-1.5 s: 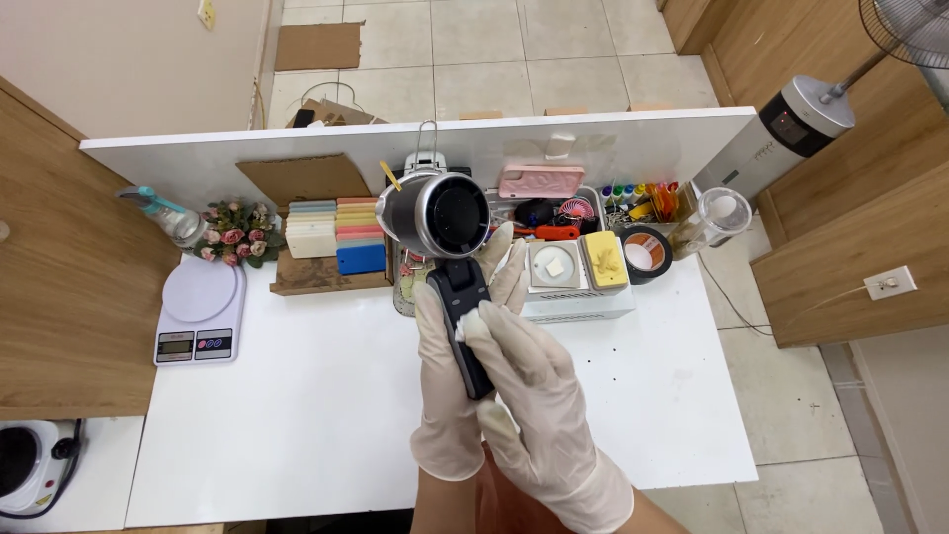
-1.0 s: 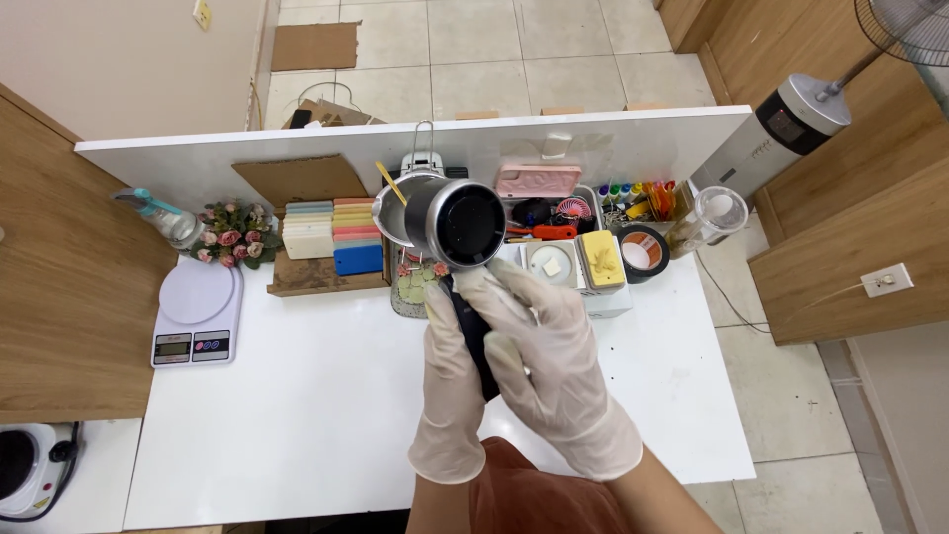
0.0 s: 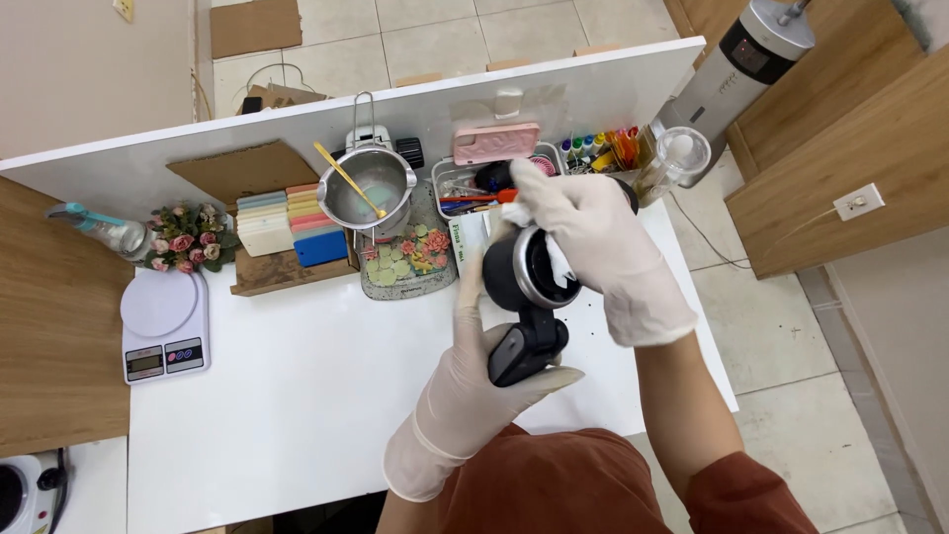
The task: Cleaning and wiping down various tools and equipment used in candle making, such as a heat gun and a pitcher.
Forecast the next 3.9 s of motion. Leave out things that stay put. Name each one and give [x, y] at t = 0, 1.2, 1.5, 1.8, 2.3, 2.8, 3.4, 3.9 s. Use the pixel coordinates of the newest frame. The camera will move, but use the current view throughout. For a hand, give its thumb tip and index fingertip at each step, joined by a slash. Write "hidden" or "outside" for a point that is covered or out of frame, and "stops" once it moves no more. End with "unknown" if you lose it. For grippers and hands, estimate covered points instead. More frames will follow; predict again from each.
dark handheld fan with silver rim: [531, 304] [513, 326] [509, 322] [500, 320] [475, 309] [451, 293] stops
crumpled white wipe: [543, 242] [560, 261] [536, 321] [545, 336] [522, 328] [536, 310] [510, 328] [514, 322]
left hand: [565, 373]/[468, 263] [559, 359]/[506, 272] [552, 354]/[484, 261] [534, 358]/[467, 261] [524, 341]/[435, 253] [506, 308]/[401, 248] [508, 298]/[379, 259] [500, 312]/[390, 246]
right hand: [532, 170]/[525, 214] [549, 232]/[540, 226] [522, 257]/[524, 241] [552, 244]/[558, 228] [547, 288]/[530, 282] [548, 287]/[536, 273] [498, 319]/[504, 312] [504, 320]/[503, 288]

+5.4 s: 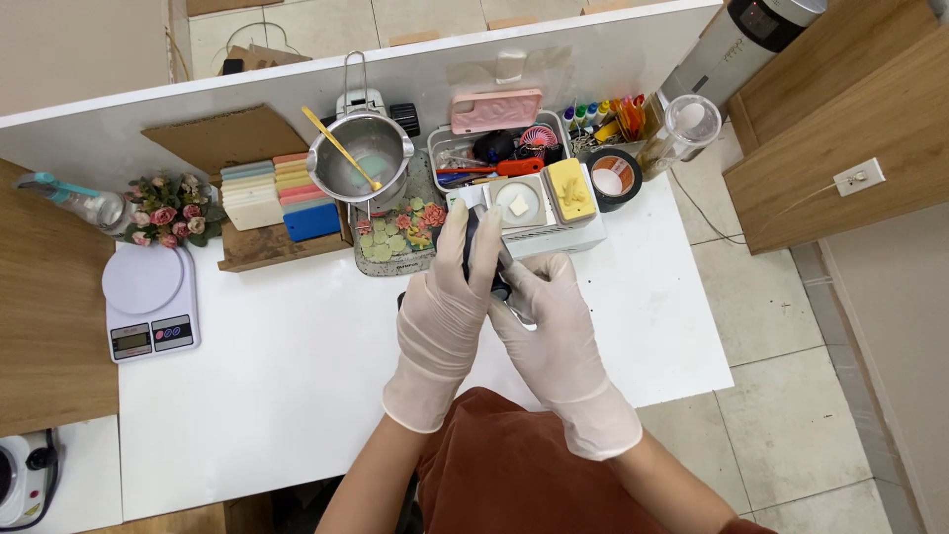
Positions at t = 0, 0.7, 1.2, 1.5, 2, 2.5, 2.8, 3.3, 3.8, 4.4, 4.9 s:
dark handheld fan with silver rim: [494, 271] [478, 297] [479, 314] [481, 329] [453, 331] [416, 302] [440, 299] [445, 330] [450, 321] [530, 278] [502, 262]
crumpled white wipe: [519, 304] [561, 299] [509, 351] [536, 346] [487, 340] [506, 335] [465, 335] [517, 314] [495, 283] [605, 243] [581, 197]
left hand: [465, 264]/[487, 214] [516, 329]/[442, 226] [530, 330]/[453, 242] [521, 369]/[457, 252] [508, 353]/[430, 256] [464, 328]/[380, 233] [489, 328]/[401, 233] [496, 372]/[412, 245] [438, 340]/[459, 257] [500, 367]/[501, 269] [510, 338]/[487, 273]
right hand: [487, 309]/[495, 265] [564, 319]/[559, 281] [491, 383]/[493, 336] [529, 372]/[531, 330] [502, 379]/[464, 350] [517, 362]/[490, 330] [496, 345]/[467, 329] [539, 336]/[509, 323] [504, 321]/[500, 264] [581, 304]/[588, 221] [568, 225]/[567, 180]

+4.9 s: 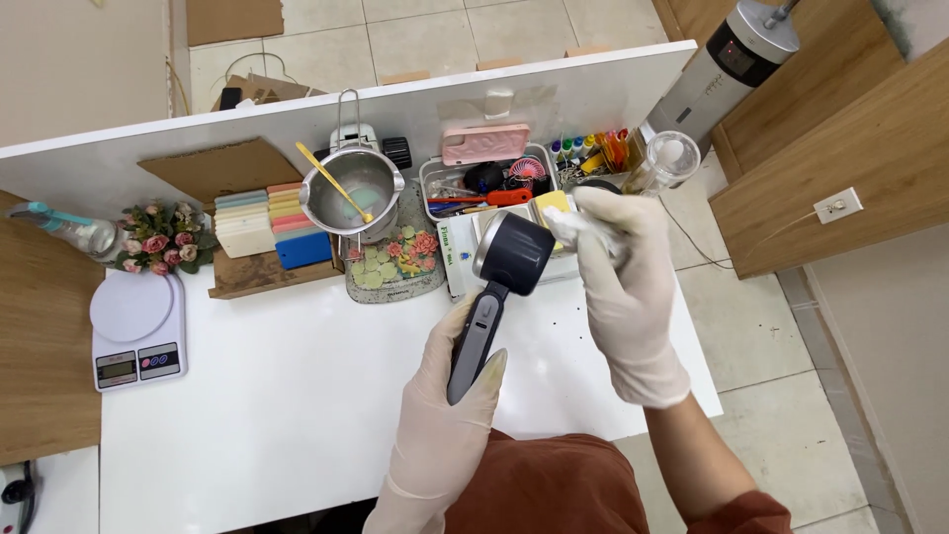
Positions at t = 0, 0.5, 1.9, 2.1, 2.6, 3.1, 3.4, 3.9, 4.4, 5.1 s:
dark handheld fan with silver rim: [497, 291] [486, 278] [467, 259] [471, 261] [423, 243] [479, 246] [524, 264] [576, 288] [563, 321] [484, 319]
crumpled white wipe: [572, 231] [486, 290] [465, 269] [471, 268] [508, 264] [505, 279] [542, 286] [580, 305] [576, 346] [548, 336]
left hand: [504, 366]/[481, 302] [502, 347]/[458, 297] [481, 328]/[440, 281] [483, 330]/[447, 277] [445, 306]/[398, 266] [475, 312]/[463, 262] [508, 323]/[522, 272] [553, 351]/[584, 301] [526, 375]/[552, 336] [469, 372]/[462, 299]
right hand: [560, 257]/[559, 215] [493, 320]/[488, 287] [475, 302]/[464, 263] [486, 293]/[477, 257] [501, 280]/[500, 261] [521, 257]/[501, 246] [545, 263]/[519, 242] [577, 278]/[537, 249] [567, 313]/[542, 281] [556, 349]/[571, 315]

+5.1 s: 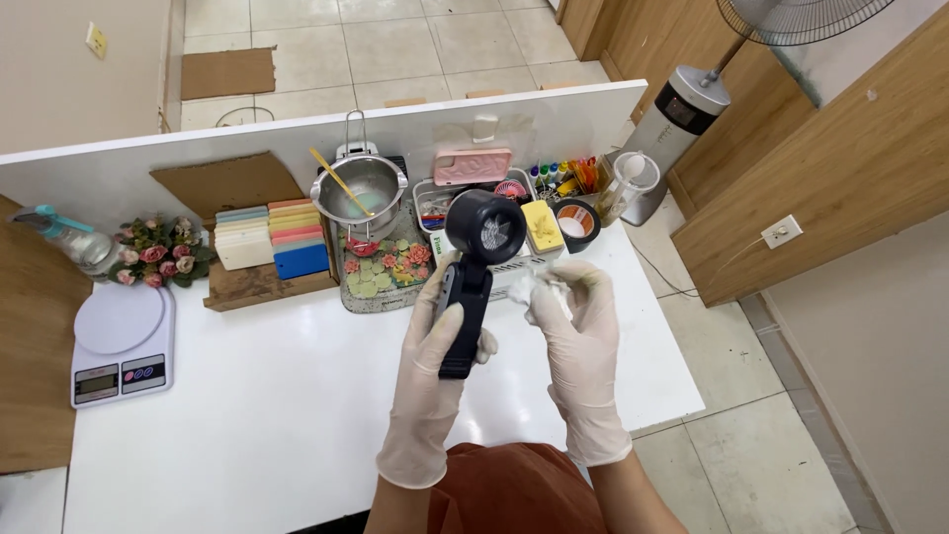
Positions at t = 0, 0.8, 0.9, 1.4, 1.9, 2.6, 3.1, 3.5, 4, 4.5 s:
dark handheld fan with silver rim: [473, 273] [478, 286] [483, 293] [501, 301] [488, 322] [488, 337] [513, 346] [481, 318] [470, 318] [443, 317]
crumpled white wipe: [529, 289] [488, 289] [490, 312] [537, 273] hidden hidden [531, 262] [503, 262] [494, 261] [477, 238]
left hand: [461, 316]/[453, 261] [455, 319]/[462, 283] [455, 322]/[462, 290] [509, 351]/[494, 310] [498, 357]/[479, 316] [503, 345]/[486, 302] [530, 364]/[470, 292] [507, 339]/[448, 276] [492, 336]/[433, 276] [475, 334]/[403, 277]
right hand: [537, 299]/[549, 271] [499, 324]/[498, 300] [505, 334]/[506, 308] [514, 270]/[510, 255] [495, 294]/[479, 279] [513, 317]/[504, 278] [556, 283]/[546, 234] [501, 294]/[504, 270] [505, 314]/[479, 281] [499, 289]/[469, 255]

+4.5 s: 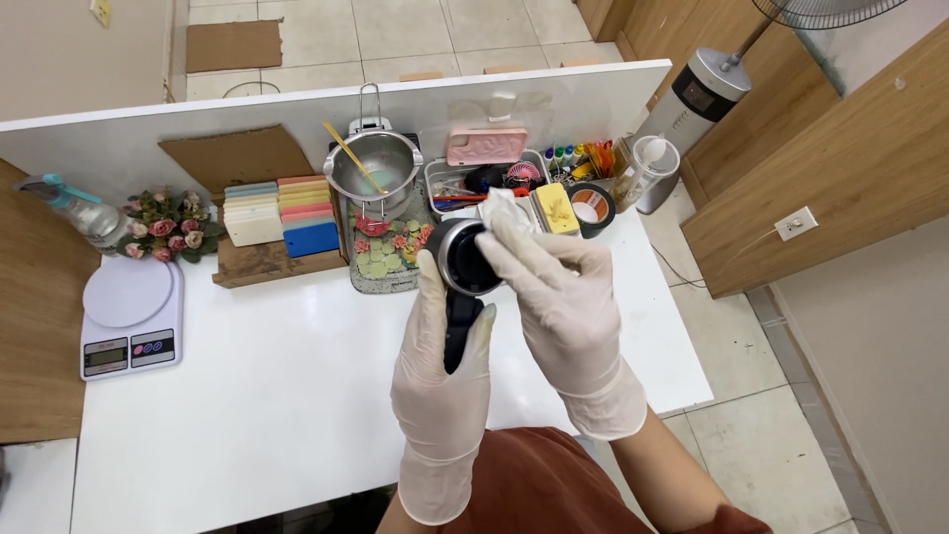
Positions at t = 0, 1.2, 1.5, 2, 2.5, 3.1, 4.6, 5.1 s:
dark handheld fan with silver rim: [464, 295] [484, 290] [476, 286] [466, 289] [460, 288] [456, 287] [438, 288] [418, 284]
crumpled white wipe: [503, 214] [510, 238] [511, 232] [494, 262] [467, 261] [467, 261] [439, 282] [496, 243]
left hand: [494, 314]/[425, 252] [508, 309]/[449, 249] [498, 307]/[439, 253] [493, 310]/[432, 253] [490, 308]/[429, 253] [491, 308]/[428, 249] [467, 311]/[405, 249] [450, 305]/[370, 233]
right hand: [522, 268]/[496, 231] [504, 258]/[517, 233] [494, 254]/[508, 234] [488, 264]/[498, 244] [473, 261]/[483, 240] [476, 260]/[488, 238] [444, 294]/[433, 268] [476, 241]/[481, 228]

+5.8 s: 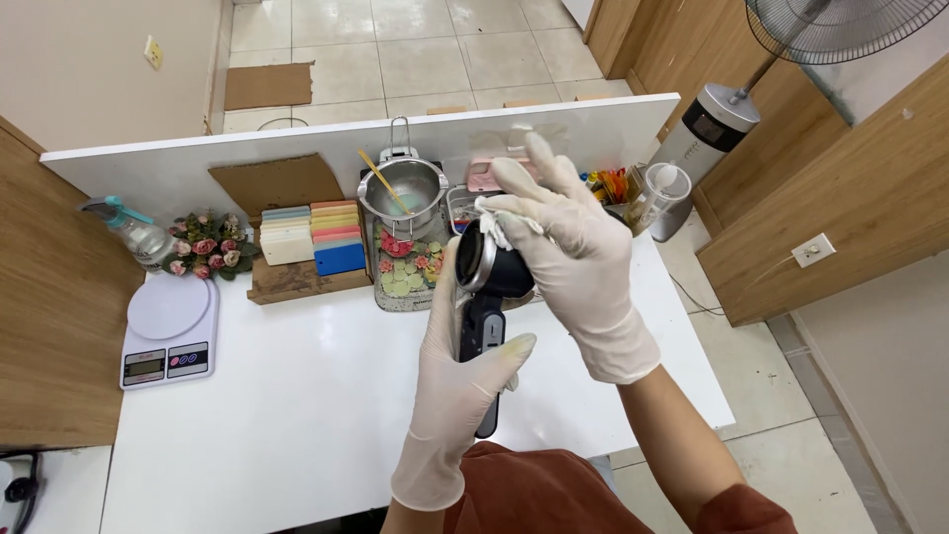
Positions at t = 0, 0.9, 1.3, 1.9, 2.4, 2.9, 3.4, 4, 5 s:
dark handheld fan with silver rim: [485, 301] [498, 324] [491, 334] [505, 353] [485, 326] [490, 332] [490, 325] [477, 340] [505, 386]
crumpled white wipe: [497, 225] [572, 228] [497, 254] [541, 309] [520, 324] [508, 290] [501, 274] [497, 278] [512, 364]
left hand: [522, 345]/[453, 241] [493, 334]/[516, 309] [507, 330]/[514, 306] [462, 329]/[529, 341] [507, 325]/[489, 269] [489, 321]/[479, 277] [477, 324]/[471, 282] [442, 314]/[499, 291] [459, 310]/[529, 360]
right hand: [495, 241]/[486, 219] [572, 222]/[568, 207] [501, 278]/[496, 250] [536, 313]/[531, 296] [532, 294]/[517, 273] [518, 299]/[508, 262] [518, 293]/[498, 267] [513, 298]/[498, 268] [506, 356]/[491, 339]

